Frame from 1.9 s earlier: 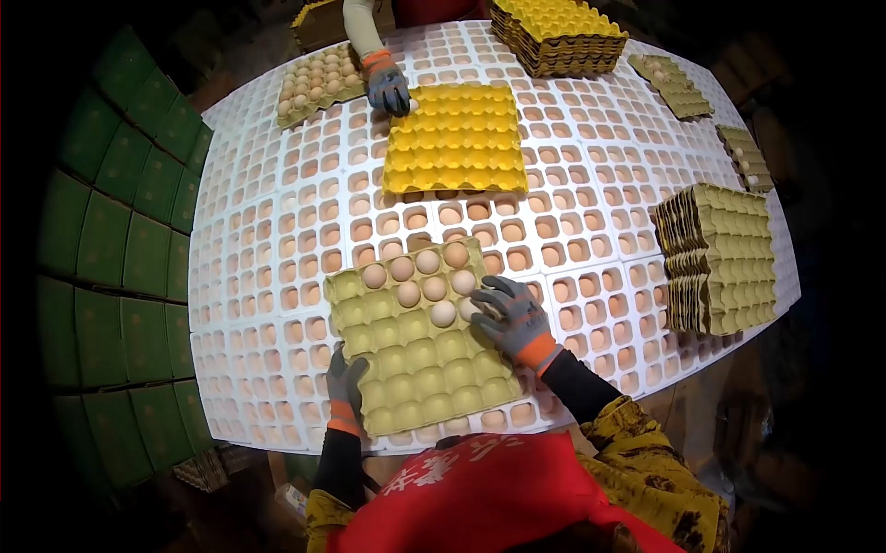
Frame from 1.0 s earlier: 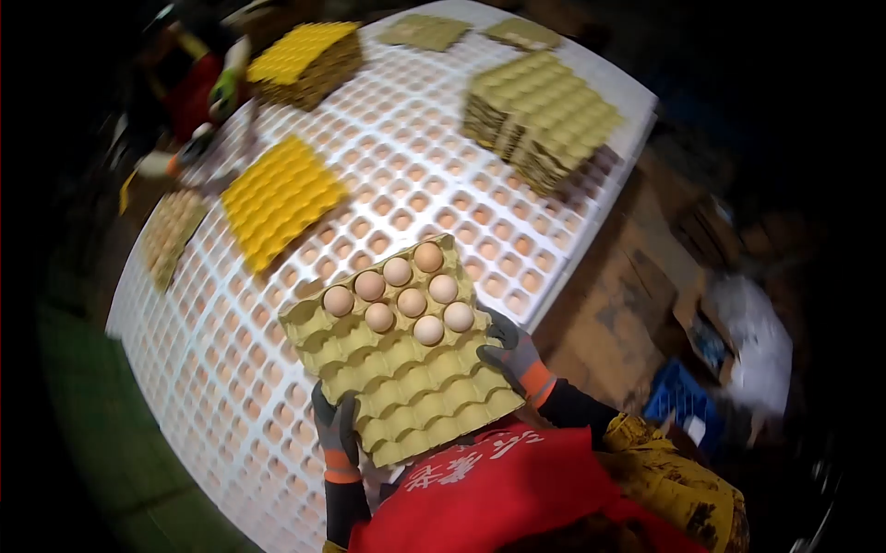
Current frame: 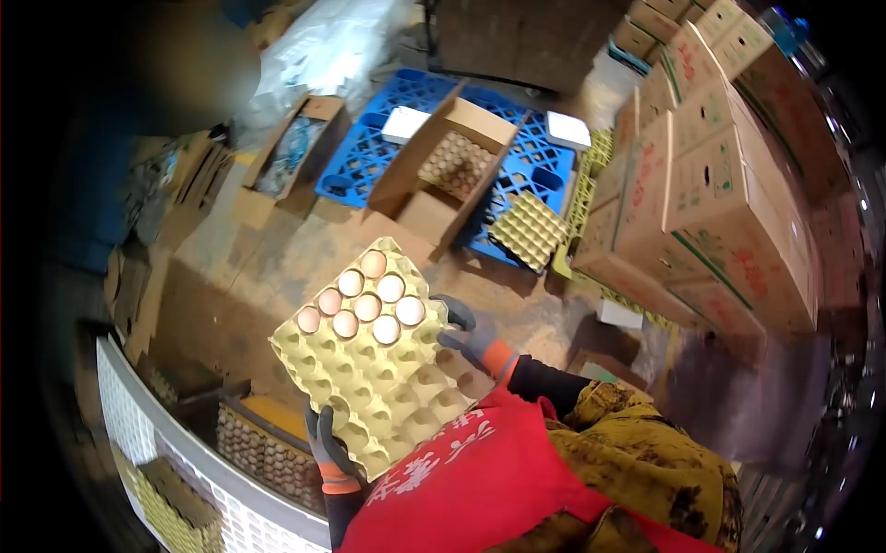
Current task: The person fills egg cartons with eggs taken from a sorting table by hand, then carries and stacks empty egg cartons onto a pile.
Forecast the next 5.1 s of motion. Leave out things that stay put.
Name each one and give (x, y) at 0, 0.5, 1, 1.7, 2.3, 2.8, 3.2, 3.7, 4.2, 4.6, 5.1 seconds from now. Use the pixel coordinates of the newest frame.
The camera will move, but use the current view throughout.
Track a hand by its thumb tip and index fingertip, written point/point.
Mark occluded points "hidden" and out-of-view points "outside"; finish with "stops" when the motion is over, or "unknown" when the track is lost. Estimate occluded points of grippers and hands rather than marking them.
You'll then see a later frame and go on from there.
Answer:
green pulp tray with nine eggs: (374, 359) (529, 284) (559, 205) (527, 191) (528, 200) stops
empty green pulp egg tray: (527, 229) (527, 229) (530, 240) (533, 256) (535, 272) (346, 449) outside (155, 547) (162, 529) (161, 530) (183, 518)
stack of green pulp egg trays: (169, 509) (169, 509) (169, 509) (169, 509) (169, 509) (169, 509) (169, 509) (169, 509) (169, 509) (174, 518) (188, 505)
left hand: (327, 411)/(323, 391) (477, 292)/(467, 274) (528, 198)/(518, 194) (513, 268)/(504, 266) (505, 271)/(506, 284) (375, 491)/(360, 493) outside (179, 549)/outside (197, 543)/outside (189, 545)/outside (223, 529)/(229, 529)
right hand: (438, 339)/(433, 301) (583, 298)/(589, 276) (592, 224)/(594, 217) (552, 201)/(555, 197) (553, 262)/(548, 260) (371, 373)/(360, 358) (192, 482)/(178, 470) (129, 505)/(123, 507) (150, 494)/(145, 492) (166, 527)/(158, 532) (210, 484)/(217, 485)

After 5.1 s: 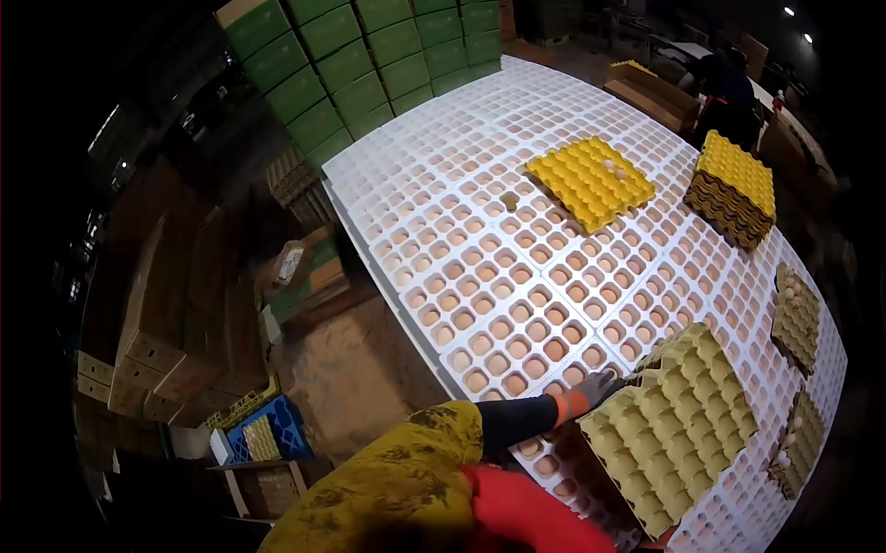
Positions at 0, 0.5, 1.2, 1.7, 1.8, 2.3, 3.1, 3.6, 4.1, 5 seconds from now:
empty green pulp egg tray: (669, 429) (599, 391) (250, 278) (260, 176) (264, 163) (279, 158) (280, 156) hidden hidden hidden
stack of green pulp egg trays: (664, 433) (600, 391) (248, 278) (258, 176) (262, 165) (279, 159) stops
left hand: (617, 388)/(620, 379) (486, 367)/(504, 347) (222, 333)/(231, 326) (230, 239)/(236, 224) (236, 211)/(241, 208) (259, 184)/(266, 181) (263, 191)/(269, 188) (294, 236)/(299, 242) (320, 256)/(328, 260) (511, 215)/(510, 208)
right hand: (576, 455)/(589, 442) (560, 406)/(580, 392) (272, 266)/(277, 258) (285, 165)/(287, 161) (291, 148)/(292, 146) (308, 140)/(311, 146) (305, 147)/(309, 148) (300, 249)/(307, 251) (321, 394)/(332, 394) (375, 458)/(385, 459)

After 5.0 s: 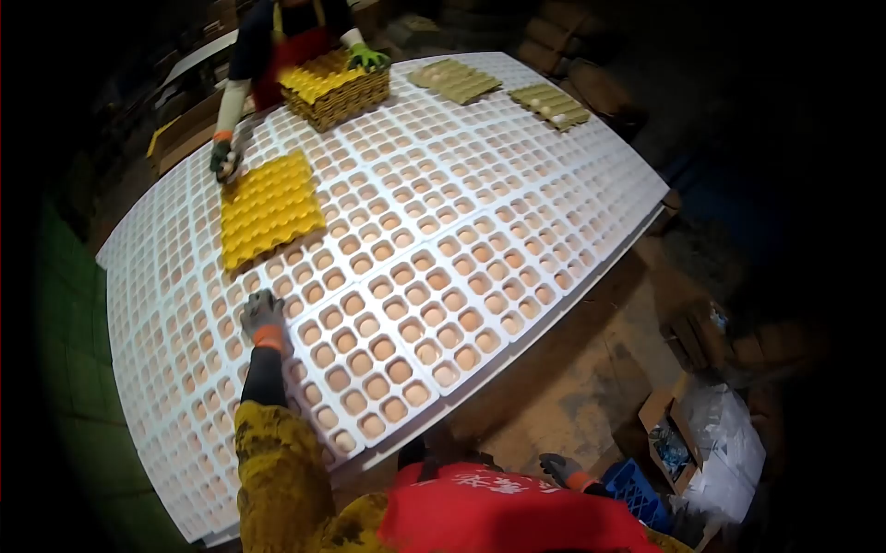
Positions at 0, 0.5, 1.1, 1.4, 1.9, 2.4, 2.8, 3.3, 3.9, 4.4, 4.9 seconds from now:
green pulp egg tray: (550, 105) (550, 105) (550, 105) (550, 105) (550, 105) (550, 105) (550, 105) (555, 106) (561, 103) (538, 115) (535, 118)
light brown egg: hidden hidden hidden hidden (536, 104) (536, 104) (536, 104) (536, 105) (540, 101) (510, 106) (508, 114)
brown egg: hidden hidden hidden hidden (546, 111) (546, 111) (546, 111) (545, 113) (549, 111) (518, 117) (519, 127)
white egg: hidden hidden hidden hidden (557, 120) (557, 120) (557, 120) (555, 121) (560, 121) (529, 129) (532, 141)
pale pinkish egg: hidden hidden hidden hidden (563, 117) (563, 117) (563, 117) (561, 119) (568, 122) (540, 129) (543, 139)
left hand: (281, 301)/(272, 301) outside (508, 452)/(505, 434) (612, 351)/(612, 340) (630, 207)/(627, 200) (590, 194)/(578, 180) (594, 190)/(582, 176) unknown
right hand: (543, 464)/(539, 456) (504, 428)/(497, 428) (615, 451)/(608, 443) (634, 419)/(621, 418) (674, 260)/(662, 256) (613, 128)/(604, 127) (573, 105)/(570, 104) (579, 101)/(570, 104) (593, 108)/(586, 108) (572, 116)/(562, 117) (570, 120)/(562, 120)

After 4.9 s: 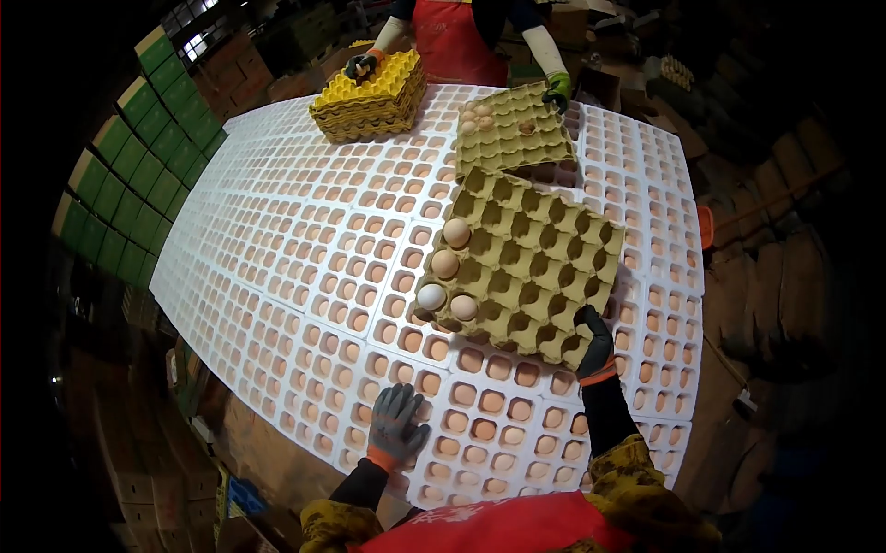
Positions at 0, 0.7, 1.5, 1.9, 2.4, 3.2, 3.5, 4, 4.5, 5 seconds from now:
green pulp egg tray: (522, 265) (440, 210) (348, 403) (250, 469) (262, 517) (264, 504) (267, 496) (267, 489) (257, 488) (265, 479)
light brown egg: (457, 232) (384, 172) (289, 358) (208, 442) (217, 478) (234, 449) (242, 444) (236, 442) (232, 457) (240, 430)
brown egg: (444, 263) (370, 189) (283, 385) (212, 462) (227, 481) (236, 476) (238, 470) (238, 462) (230, 462) (234, 452)
white egg: (432, 296) (355, 213) (278, 413) (215, 483) (226, 497) (233, 491) (234, 485) (234, 478) (226, 479) (229, 470)
pale pinkish egg: (464, 307) (376, 220) (298, 425) (231, 493) (243, 513) (248, 507) (250, 501) (250, 495) (241, 495) (246, 486)
left hand: (425, 427)/(419, 396) (427, 429)/(421, 397) (303, 466)/(310, 449) (243, 520)/(237, 507) (243, 540)/(246, 534) (250, 535)/(254, 527) (250, 528)/(256, 520) (249, 522)/(255, 514) (240, 520)/(246, 514) (255, 519)/(248, 508)
right hand: (589, 313)/(578, 302) (489, 231)/(478, 222) (410, 453)/(393, 442) (314, 510)/(316, 497) (199, 515)/(189, 498) (204, 478)/(204, 476) (210, 464)/(206, 470) (197, 461)/(194, 458) (201, 496)/(189, 460) (203, 448)/(195, 452)

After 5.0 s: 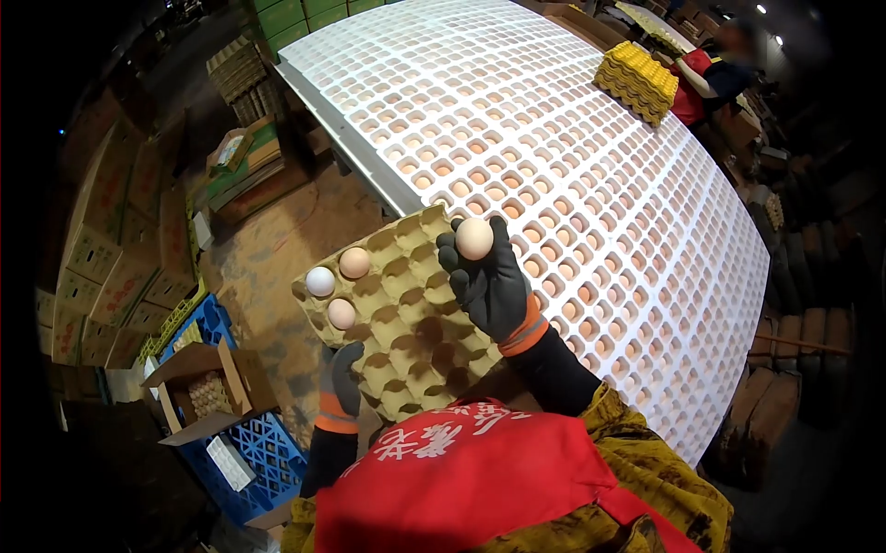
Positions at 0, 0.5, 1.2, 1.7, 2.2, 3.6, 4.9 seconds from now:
green pulp egg tray: (399, 315) (392, 310) (386, 307) (390, 307) (393, 311) (351, 344) (433, 342)
light brown egg: (473, 238) (468, 232) (452, 241) (443, 248) (425, 275) hidden hidden
brown egg: (354, 263) (348, 258) (342, 260) (348, 259) (356, 259) (411, 338) hidden
white egg: (320, 282) (316, 279) (310, 282) (317, 281) (326, 280) (426, 331) (489, 295)
pale pinkish egg: (342, 314) (336, 309) (332, 310) (338, 309) (345, 310) (330, 338) (407, 338)
left hand: (353, 363)/(355, 344) (349, 360)/(351, 341) (344, 354)/(346, 339) (346, 350)/(355, 340) (352, 349)/(361, 339) (332, 352)/(335, 344) (410, 357)/(412, 352)
right hand: (503, 224)/(454, 221) (488, 224)/(444, 218) (476, 226)/(434, 232) (469, 234)/(435, 238) (403, 274)/(398, 247) (408, 318)/(407, 318) (529, 324)/(538, 322)

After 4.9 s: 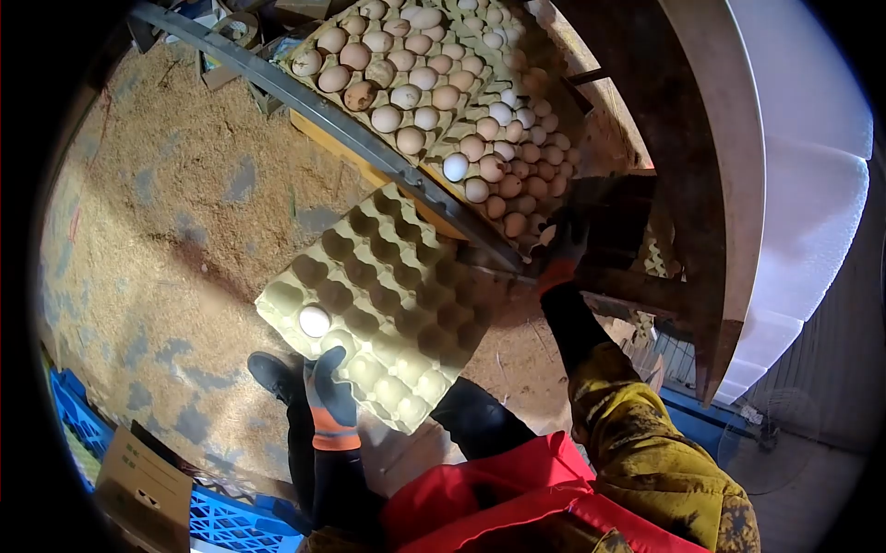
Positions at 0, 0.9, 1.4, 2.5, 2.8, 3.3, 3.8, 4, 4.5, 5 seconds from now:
green pulp egg tray: (377, 307) (390, 323) (382, 320) hidden hidden hidden hidden hidden hidden hidden
pale pinkish egg: (316, 321) (380, 299) hidden hidden hidden hidden hidden hidden hidden hidden
left hand: (343, 363)/(341, 349) (361, 350)/(359, 328) (349, 353)/(348, 336) unknown
right hand: (561, 219)/(566, 210) (406, 292)/(397, 281) (546, 197)/(554, 187) unknown

